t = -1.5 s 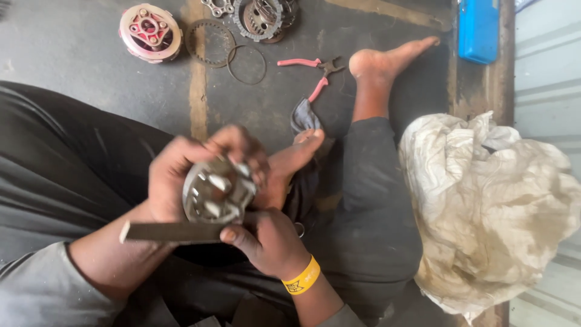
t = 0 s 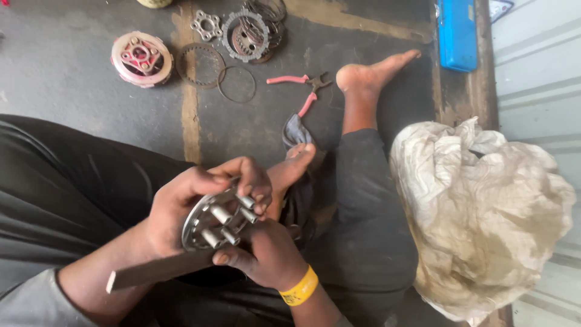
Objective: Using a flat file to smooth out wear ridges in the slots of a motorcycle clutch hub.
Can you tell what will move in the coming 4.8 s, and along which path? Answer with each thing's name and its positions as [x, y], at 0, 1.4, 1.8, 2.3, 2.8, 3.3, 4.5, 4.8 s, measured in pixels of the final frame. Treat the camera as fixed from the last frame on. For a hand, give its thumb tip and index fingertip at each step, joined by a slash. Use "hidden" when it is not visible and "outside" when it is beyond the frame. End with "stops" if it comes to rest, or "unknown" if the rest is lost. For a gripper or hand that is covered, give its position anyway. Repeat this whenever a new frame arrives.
round silver clutch plate with posts: [216, 220] [216, 219] [221, 224] [195, 212] [207, 219] [204, 216] [226, 233] [212, 229]
flat metal file: [189, 263] [217, 258] [211, 263] [223, 265] [221, 260] [225, 256] [180, 290] [194, 274]
left hand: [219, 177]/[237, 195] [186, 133]/[240, 196] [188, 139]/[247, 201] [143, 125]/[216, 189] [172, 140]/[230, 197] [167, 138]/[224, 189] [201, 165]/[249, 216] [167, 153]/[236, 209]
right hand: [217, 259]/[224, 235] [237, 256]/[251, 234] [234, 259]/[246, 231] [240, 265]/[276, 248] [239, 257]/[244, 217] [243, 254]/[269, 241] [215, 276]/[229, 199] [224, 267]/[235, 237]

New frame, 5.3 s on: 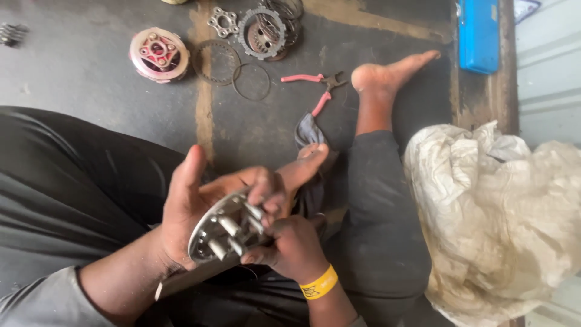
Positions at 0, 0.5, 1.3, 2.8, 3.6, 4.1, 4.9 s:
round silver clutch plate with posts: [226, 226] [225, 223] [223, 225] [236, 239] [223, 222] [229, 232] [235, 229]
flat metal file: [225, 263] [205, 266] [210, 267] [182, 286] [199, 276] [193, 285] [192, 289]
left hand: [188, 140]/[248, 204] [191, 137]/[251, 202] [182, 141]/[249, 204] [227, 213]/[253, 220] [196, 150]/[248, 208] [206, 166]/[253, 220] [228, 180]/[257, 216]
right hand: [244, 262]/[246, 228] [232, 259]/[238, 218] [238, 257]/[241, 222] [230, 261]/[243, 223] [220, 283]/[233, 232] [216, 289]/[227, 213] [211, 294]/[221, 222]

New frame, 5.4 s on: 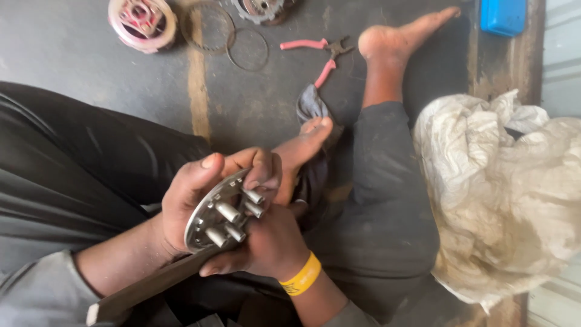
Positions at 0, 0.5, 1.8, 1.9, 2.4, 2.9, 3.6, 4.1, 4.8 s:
round silver clutch plate with posts: [221, 212] [229, 208] [204, 205] [188, 201] [218, 208] [213, 208] [218, 208] [213, 210] [207, 207]
flat metal file: [180, 270] [190, 260] [199, 248] [227, 237] [195, 259] [196, 255] [197, 262] [208, 251] [178, 257]
left hand: [212, 151]/[244, 191] [227, 141]/[255, 184] [176, 125]/[232, 177] [145, 114]/[211, 172] [201, 132]/[244, 184] [180, 132]/[237, 183] [190, 130]/[240, 183] [174, 135]/[236, 183] [165, 131]/[230, 180]
right hand: [183, 271]/[229, 159] [216, 275]/[223, 188] [224, 258]/[225, 189] [236, 246]/[246, 216] [221, 264]/[229, 195] [218, 265]/[215, 199] [212, 264]/[245, 153] [228, 256]/[220, 196] [208, 271]/[213, 208]

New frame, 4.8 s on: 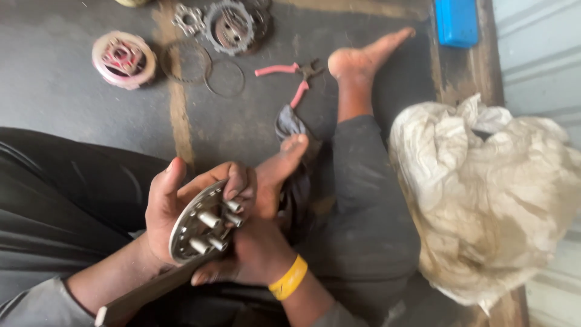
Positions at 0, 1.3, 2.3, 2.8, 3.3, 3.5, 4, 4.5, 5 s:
round silver clutch plate with posts: [203, 223] [190, 205] [184, 189] [186, 189] [192, 192] [198, 196] [206, 201] [207, 202] [219, 175]
flat metal file: [180, 275] [198, 291] [243, 292] [241, 294] [239, 295] [233, 297] [240, 298] [233, 290] [247, 227]
left hand: [166, 158]/[224, 198] [152, 137]/[201, 180] [144, 126]/[194, 164] [147, 126]/[196, 163] [160, 131]/[204, 167] [172, 136]/[214, 172] [178, 136]/[228, 173] [175, 139]/[231, 170] [177, 145]/[237, 110]
right hand: [208, 286]/[213, 228] [198, 305]/[234, 273] [208, 288]/[256, 271] [205, 291]/[257, 273] [203, 296]/[255, 277] [198, 306]/[248, 283] [203, 302]/[241, 287] [207, 272]/[227, 265] [240, 216]/[250, 205]

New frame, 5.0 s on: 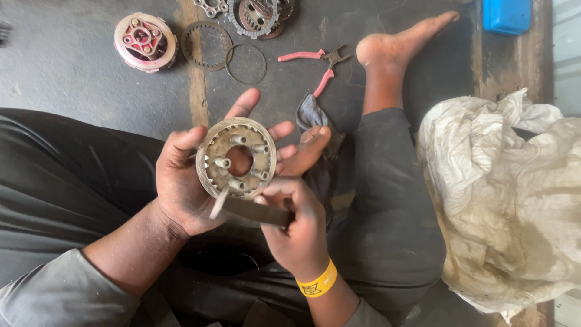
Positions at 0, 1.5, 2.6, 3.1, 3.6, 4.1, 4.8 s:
round silver clutch plate with posts: [236, 159] [221, 158] [225, 162] [225, 160] [225, 160] [224, 158] [199, 165]
flat metal file: [261, 213] [291, 133] [301, 131] [304, 132] [307, 130] [306, 131] [199, 215]
left hand: [197, 125]/[257, 94] [175, 120]/[242, 90] [181, 123]/[251, 99] [185, 124]/[250, 99] [186, 124]/[250, 98] [189, 121]/[249, 99] [165, 117]/[238, 115]
right hand: [254, 203]/[265, 192] [284, 179]/[261, 190] [293, 177]/[263, 188] [286, 177]/[267, 184] [285, 176]/[268, 182] [292, 177]/[283, 156] [250, 247]/[219, 231]

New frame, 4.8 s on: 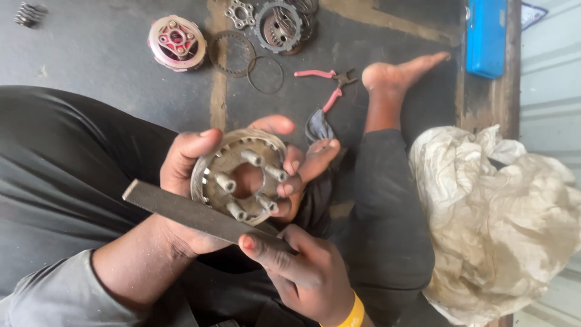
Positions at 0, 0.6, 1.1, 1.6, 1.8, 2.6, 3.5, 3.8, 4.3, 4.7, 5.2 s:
round silver clutch plate with posts: [239, 178] [251, 194] [233, 190] [220, 165] [237, 181] [238, 190] [249, 194] [238, 189] [235, 200] [236, 192] [238, 200]
flat metal file: [218, 225] [185, 220] [222, 240] [222, 225] [193, 207] [206, 221] [195, 217] [190, 216] [188, 230] [215, 238] [183, 233]
left hand: [209, 128]/[280, 133] [229, 137]/[274, 166] [212, 126]/[260, 158] [165, 93]/[264, 93] [189, 110]/[285, 136] [198, 126]/[272, 156] [222, 134]/[283, 169] [215, 129]/[268, 156] [220, 128]/[278, 175] [223, 120]/[285, 165] [224, 122]/[289, 172]
right hand: [264, 260]/[243, 243] [239, 259]/[218, 241] [252, 268]/[235, 249] [245, 262]/[227, 237] [235, 257]/[217, 229] [237, 258]/[219, 233] [236, 262]/[219, 239] [229, 262]/[210, 238] [237, 266]/[217, 244] [251, 273]/[235, 255] [236, 271]/[221, 252]

